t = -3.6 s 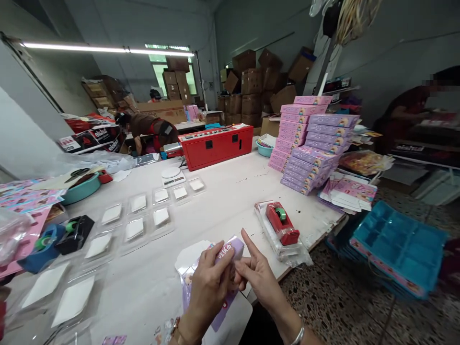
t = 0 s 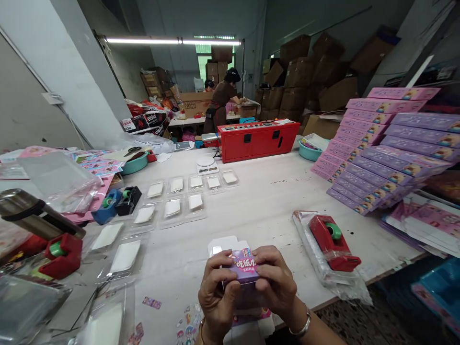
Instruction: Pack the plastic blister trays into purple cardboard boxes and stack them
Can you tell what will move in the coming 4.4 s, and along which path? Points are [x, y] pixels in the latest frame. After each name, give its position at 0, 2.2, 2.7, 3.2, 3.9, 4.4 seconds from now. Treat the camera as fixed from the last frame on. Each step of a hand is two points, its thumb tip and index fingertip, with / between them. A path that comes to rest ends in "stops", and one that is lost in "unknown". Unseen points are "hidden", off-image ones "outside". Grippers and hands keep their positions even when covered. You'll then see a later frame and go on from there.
purple cardboard box: [244, 276] hidden [212, 274] [218, 273] [226, 271] [225, 269]
clear blister tray with white contents: [195, 201] [202, 201] [269, 235] [273, 310] [258, 304] [254, 301]
right hand: [263, 284]/[256, 275] [200, 216]/[203, 200] [281, 259]/[265, 234] outside/[265, 315] [272, 339]/[245, 291] [255, 340]/[241, 281]

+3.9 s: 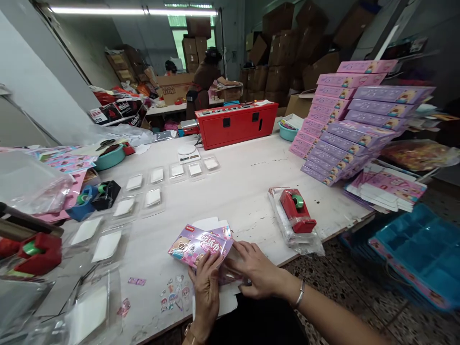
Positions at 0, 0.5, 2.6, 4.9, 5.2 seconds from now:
purple cardboard box: [201, 246] [202, 244] [199, 262] [220, 252] [209, 252]
left hand: [215, 268]/[222, 257] [212, 263]/[217, 253] [191, 284]/[200, 274] [210, 248]/[214, 243] [210, 249]/[180, 233]
right hand: [244, 293]/[222, 261] [229, 296]/[217, 253] [205, 286]/[206, 275] [315, 231]/[324, 211] [222, 238]/[234, 199]

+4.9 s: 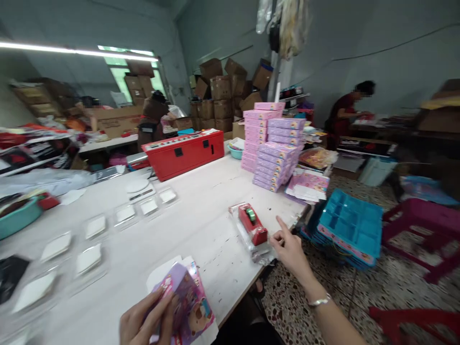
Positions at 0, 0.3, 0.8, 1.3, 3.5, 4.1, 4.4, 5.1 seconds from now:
purple cardboard box: [175, 299] [168, 298] [174, 290] [179, 281] [281, 134] stops
purple cardboard box: [198, 307] [198, 307] [198, 307] [198, 307] [174, 285] [169, 307] [170, 307] [177, 286]
left hand: [170, 296]/[173, 289] [169, 298]/[120, 295] [165, 302]/[165, 280] [170, 298]/[170, 278] unknown
right hand: [269, 236]/[273, 215] [177, 280]/[189, 231] [183, 283]/[206, 243] [188, 286]/[166, 253] [198, 266]/[197, 232] [162, 296]/[168, 252] [169, 303]/[168, 299] [165, 272]/[160, 273]

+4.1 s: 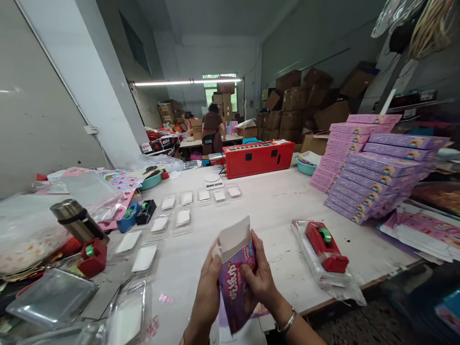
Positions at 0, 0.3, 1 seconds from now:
purple cardboard box: [238, 278] [233, 272] [237, 250]
left hand: [216, 256]/[222, 243] [215, 270]/[220, 268] [228, 250]/[229, 249]
right hand: [243, 264]/[250, 233] [247, 272]/[244, 269] [245, 248]/[241, 247]

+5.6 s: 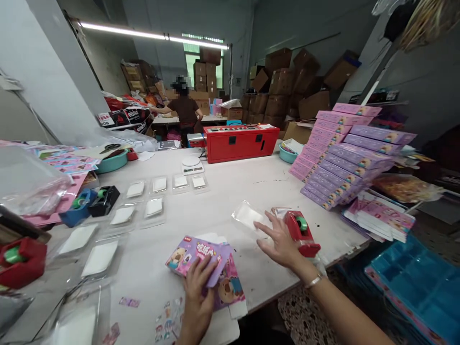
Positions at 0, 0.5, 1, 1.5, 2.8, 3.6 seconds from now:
purple cardboard box: [198, 260] [201, 259] [206, 257] [219, 266] [208, 261] [214, 251]
clear blister tray with white contents: [250, 218] [250, 279] [243, 284] hidden [209, 251] hidden
left hand: [210, 280]/[214, 262] [210, 271]/[212, 258] [212, 283]/[216, 265] [232, 292]/[236, 275] [203, 251]/[205, 239] [204, 249]/[212, 241]
right hand: [257, 241]/[252, 225] [272, 314]/[258, 289] [267, 312]/[250, 290] [239, 305]/[234, 274] [224, 255]/[221, 242] [219, 244]/[219, 243]

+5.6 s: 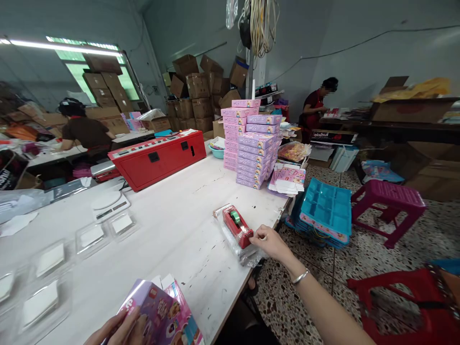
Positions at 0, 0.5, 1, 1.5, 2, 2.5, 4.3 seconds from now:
purple cardboard box: hidden hidden hidden [144, 308] [147, 306] [154, 316] [255, 116]
purple cardboard box: [183, 321] [183, 321] [183, 321] [183, 321] [183, 321] [183, 321] [158, 332]
right hand: [250, 239]/[256, 244] [242, 223]/[245, 211] [259, 237]/[262, 217] [126, 318]/[141, 260] [157, 285]/[179, 230] [157, 287]/[153, 287] [217, 209]/[218, 201]

